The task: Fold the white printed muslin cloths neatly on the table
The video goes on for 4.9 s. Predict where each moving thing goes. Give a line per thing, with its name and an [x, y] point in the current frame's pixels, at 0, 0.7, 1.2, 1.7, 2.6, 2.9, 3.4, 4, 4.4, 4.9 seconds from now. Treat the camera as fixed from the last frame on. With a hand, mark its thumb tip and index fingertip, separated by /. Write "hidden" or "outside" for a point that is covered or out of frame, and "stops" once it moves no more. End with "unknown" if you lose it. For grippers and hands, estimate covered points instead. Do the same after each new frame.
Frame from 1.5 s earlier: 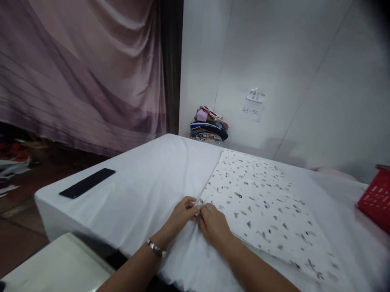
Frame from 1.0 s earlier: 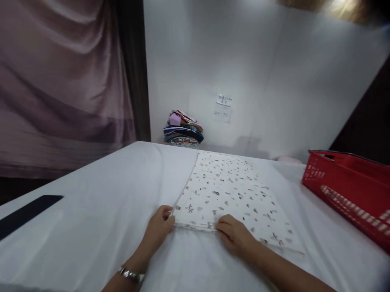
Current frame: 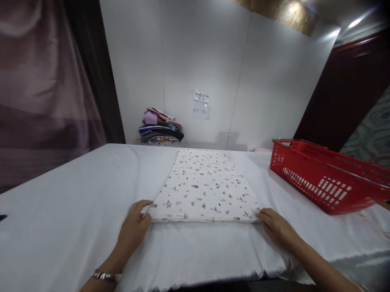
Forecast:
left hand: [148, 215]/[152, 204] [145, 231]/[159, 220] [148, 227]/[162, 218] [197, 224]/[198, 222] [196, 222]/[198, 223] [193, 218]/[197, 223] [191, 221]/[196, 225] [190, 227]/[196, 230] [162, 195]/[163, 196] [164, 194]/[164, 190]
right hand: [267, 221]/[254, 218] [268, 226]/[253, 218] [263, 225]/[252, 220] [229, 223]/[222, 218] [219, 223]/[214, 221] [219, 220]/[214, 219] [219, 221]/[214, 219] [205, 228]/[198, 213] [198, 239]/[191, 217] [177, 194]/[179, 185]

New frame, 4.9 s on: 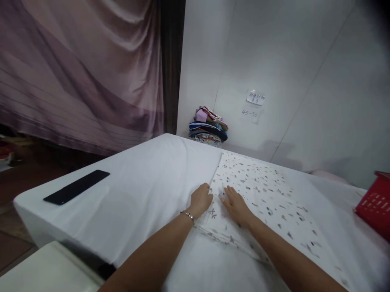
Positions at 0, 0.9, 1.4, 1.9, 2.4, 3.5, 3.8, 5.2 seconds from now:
white printed muslin cloth: [259, 195] [253, 189] stops
left hand: [209, 195]/[209, 189] [211, 191]/[210, 192] [210, 193]/[209, 197] [212, 193]/[210, 196] [212, 195]/[212, 195] [207, 195]/[207, 195] stops
right hand: [222, 200]/[223, 190] [214, 200]/[214, 191] [216, 200]/[215, 190] [218, 199]/[214, 192] [219, 182]/[210, 183] [210, 182]/[211, 186] [214, 180]/[212, 175] unknown

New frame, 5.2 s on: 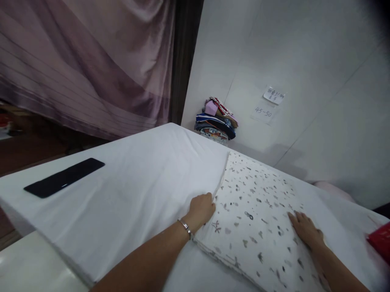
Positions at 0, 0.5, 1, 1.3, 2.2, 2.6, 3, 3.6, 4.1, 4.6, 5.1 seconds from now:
white printed muslin cloth: [263, 207] [262, 209] [267, 213] [267, 214] [266, 210] [272, 214] [272, 213] [269, 210] [262, 203] [259, 201] [259, 201]
left hand: [211, 204]/[209, 204] [211, 204]/[210, 205] [213, 205]/[210, 205] [212, 204]/[210, 204] [212, 214]/[209, 207] [209, 241]/[202, 240] [202, 233]/[198, 237] [211, 213]/[205, 213] [225, 182]/[221, 184] [225, 181]/[222, 183] [222, 180]/[221, 181]

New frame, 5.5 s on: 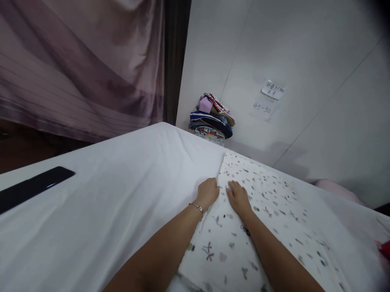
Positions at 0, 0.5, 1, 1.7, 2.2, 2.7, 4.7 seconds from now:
right hand: [228, 190]/[229, 182] [228, 189]/[228, 183] [228, 189]/[228, 183] [222, 179]/[223, 173] [278, 195]/[278, 194] [299, 211]/[298, 206] unknown

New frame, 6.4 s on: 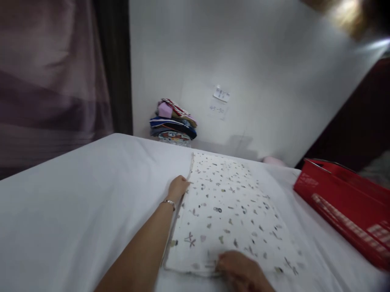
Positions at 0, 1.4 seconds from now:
white printed muslin cloth: [225, 195] [235, 202]
left hand: [188, 184]/[186, 184] [185, 236]/[170, 238]
right hand: [231, 273]/[223, 260] [305, 262]/[297, 240]

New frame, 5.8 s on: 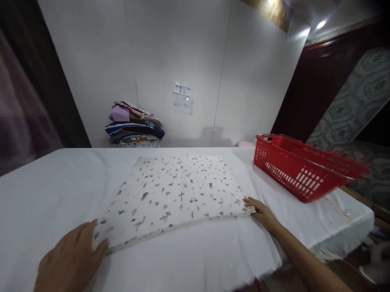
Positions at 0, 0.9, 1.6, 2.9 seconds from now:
left hand: [112, 237]/[113, 224] [187, 222]/[195, 219] [175, 224]/[185, 226] [180, 222]/[186, 215]
right hand: [254, 211]/[244, 205] [253, 210]/[246, 207] [255, 206]/[248, 203] [205, 221]/[198, 214]

